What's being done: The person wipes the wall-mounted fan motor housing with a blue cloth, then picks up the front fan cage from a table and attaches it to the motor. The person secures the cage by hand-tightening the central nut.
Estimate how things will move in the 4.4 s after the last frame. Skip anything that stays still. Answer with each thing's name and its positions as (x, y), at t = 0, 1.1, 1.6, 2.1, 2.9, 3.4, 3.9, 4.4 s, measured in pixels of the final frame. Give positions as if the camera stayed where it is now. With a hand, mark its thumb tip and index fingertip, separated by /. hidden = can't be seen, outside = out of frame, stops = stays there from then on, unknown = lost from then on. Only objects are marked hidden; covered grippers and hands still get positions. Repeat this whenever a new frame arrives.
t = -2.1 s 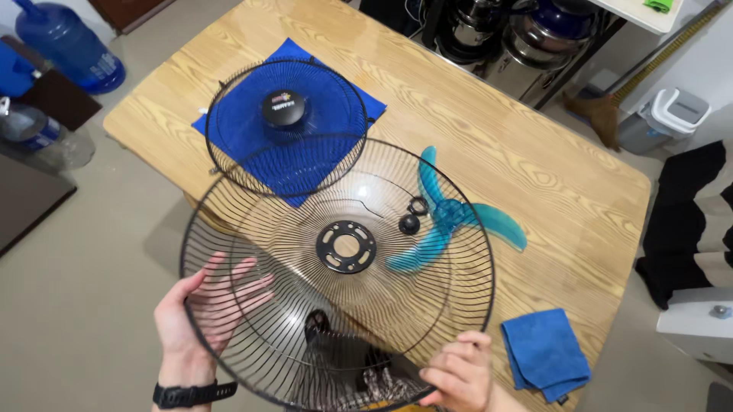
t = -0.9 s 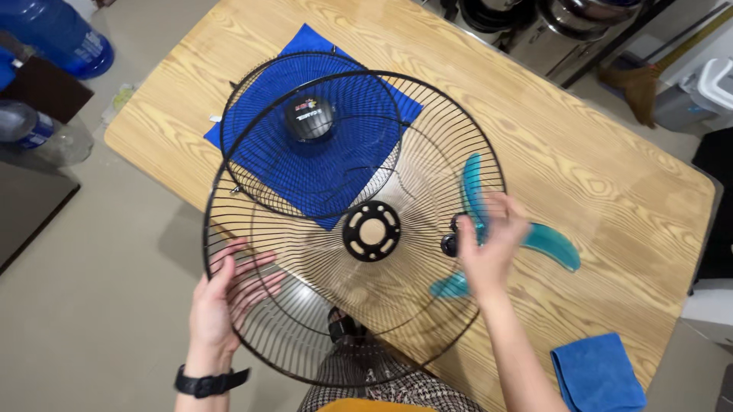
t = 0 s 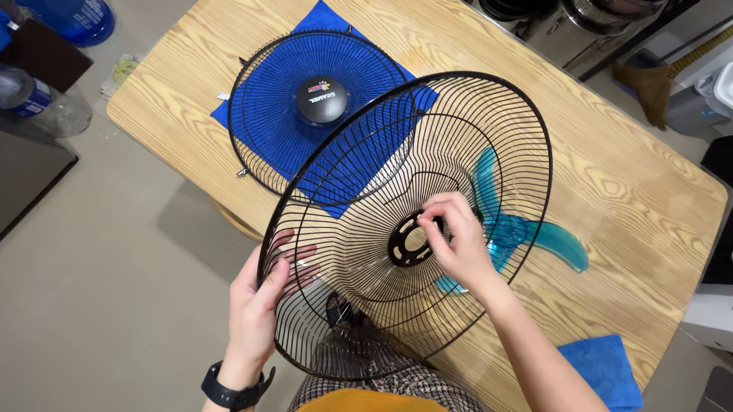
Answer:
black wire fan cage with open hub: (412, 238) (310, 202) (308, 217) (241, 239) outside outside outside hidden
black plastic ring nut: (480, 220) (480, 220) (478, 222) (399, 214) outside outside outside outside
left hand: (282, 259)/(293, 233) (146, 254)/(166, 237) (154, 289)/(172, 269) (84, 406)/(113, 362) outside outside unknown
right hand: (423, 221)/(427, 217) (498, 216)/(498, 210) (459, 228)/(468, 225) (434, 172)/(432, 160) outside outside outside outside

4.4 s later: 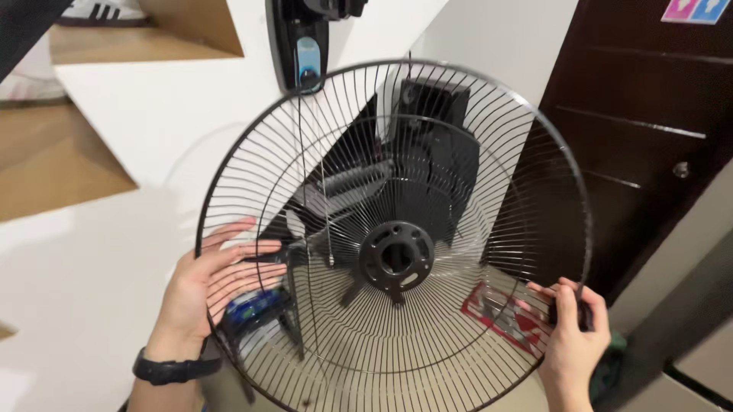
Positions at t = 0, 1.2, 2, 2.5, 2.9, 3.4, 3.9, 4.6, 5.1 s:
black wire fan cage with open hub: (396, 256) outside outside outside outside outside outside outside outside
black plastic ring nut: (569, 315) (607, 126) (596, 59) (599, 42) (600, 12) (595, 22) (589, 11) (585, 19) (594, 22)
left hand: (231, 247)/(253, 227) outside outside outside outside outside outside outside outside
right hand: (570, 290)/(564, 287) (648, 81)/(638, 79) (619, 9)/(613, 12) outside outside outside outside outside outside

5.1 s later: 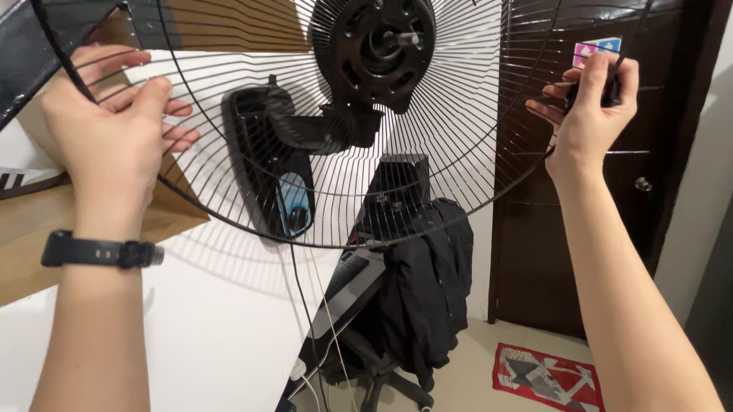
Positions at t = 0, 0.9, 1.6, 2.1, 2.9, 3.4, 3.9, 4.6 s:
black wire fan cage with open hub: (384, 46) (380, 50) (379, 52) (372, 49) (381, 59) (397, 49) (442, 80) (373, 55)
black plastic ring nut: (591, 93) (599, 88) (599, 79) (596, 80) (602, 84) (652, 67) (664, 135) (626, 98)
left hand: (159, 80)/(134, 54) (131, 70)/(108, 27) (124, 83)/(106, 45) (127, 78)/(101, 42) (146, 80)/outside (127, 77)/(69, 38) (90, 103)/(77, 99) (79, 58)/(52, 53)
right hand: (598, 55)/(590, 67) (597, 50)/(590, 60) (591, 42)/(585, 54) (582, 51)/(581, 56) (576, 55)/(572, 64) (627, 43)/(623, 49) (686, 97)/(654, 104) (606, 67)/(599, 68)

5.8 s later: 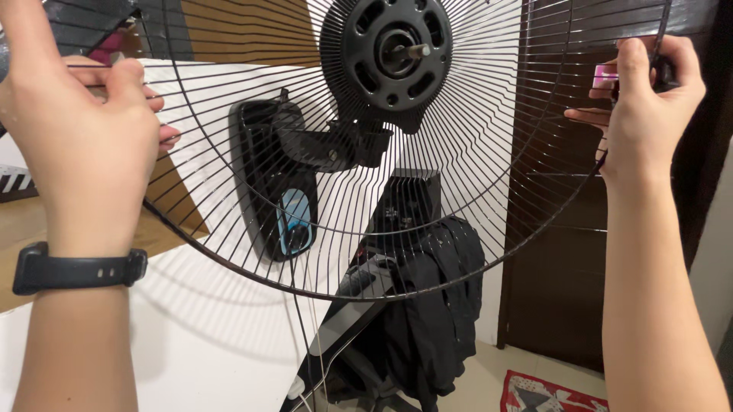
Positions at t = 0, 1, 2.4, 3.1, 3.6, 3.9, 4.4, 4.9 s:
black wire fan cage with open hub: (397, 53) (400, 46) (414, 52) (403, 59) (402, 60) (402, 62) (398, 64) (391, 65)
black plastic ring nut: (659, 76) (702, 54) (417, 53) (403, 60) (399, 61) (397, 62) (392, 66) (385, 65)
left hand: (126, 76)/(72, 19) (146, 98)/(49, 16) (175, 96)/(84, 16) (175, 107)/(90, 34) (175, 114)/(94, 44) (176, 115)/(96, 46) (170, 124)/(86, 58) (165, 128)/(83, 62)
right hand: (629, 42)/(624, 54) (673, 37)/(711, 23) (397, 87)/outside (401, 87)/outside (391, 89)/(522, 11) (399, 90)/outside (406, 88)/outside (370, 85)/(514, 22)

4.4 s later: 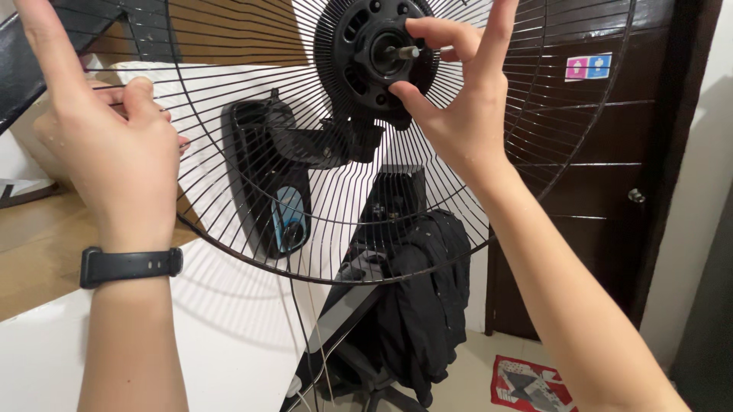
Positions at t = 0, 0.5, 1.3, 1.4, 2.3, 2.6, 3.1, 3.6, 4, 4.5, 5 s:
left hand: (136, 115)/(32, 34) (129, 119)/(28, 39) (118, 101)/outside (125, 100)/(10, 17) (142, 102)/(41, 19) (139, 101)/(39, 21) (139, 102)/(47, 20) (141, 101)/(46, 19) (141, 100)/(40, 13) (146, 99)/(51, 10) (150, 97)/(51, 9)
right hand: (397, 78)/outside (361, 74)/(517, 9) (353, 65)/(479, 8) (364, 69)/outside (389, 74)/outside (396, 76)/outside (368, 79)/outside (376, 82)/outside (403, 78)/outside (402, 87)/(470, 8) (384, 74)/(466, 15)

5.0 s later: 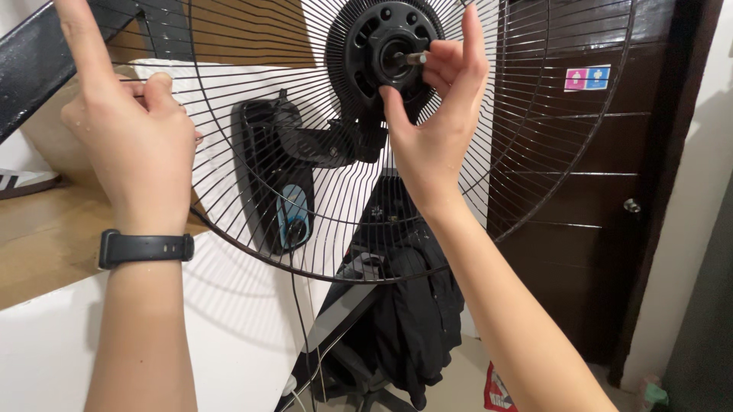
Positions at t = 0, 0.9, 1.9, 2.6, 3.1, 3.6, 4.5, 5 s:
right hand: (388, 86)/(471, 29) (382, 84)/outside (369, 150)/(471, 72) (404, 104)/outside (395, 138)/(436, 83) (406, 152)/(445, 79) (406, 101)/outside (392, 106)/(430, 3)

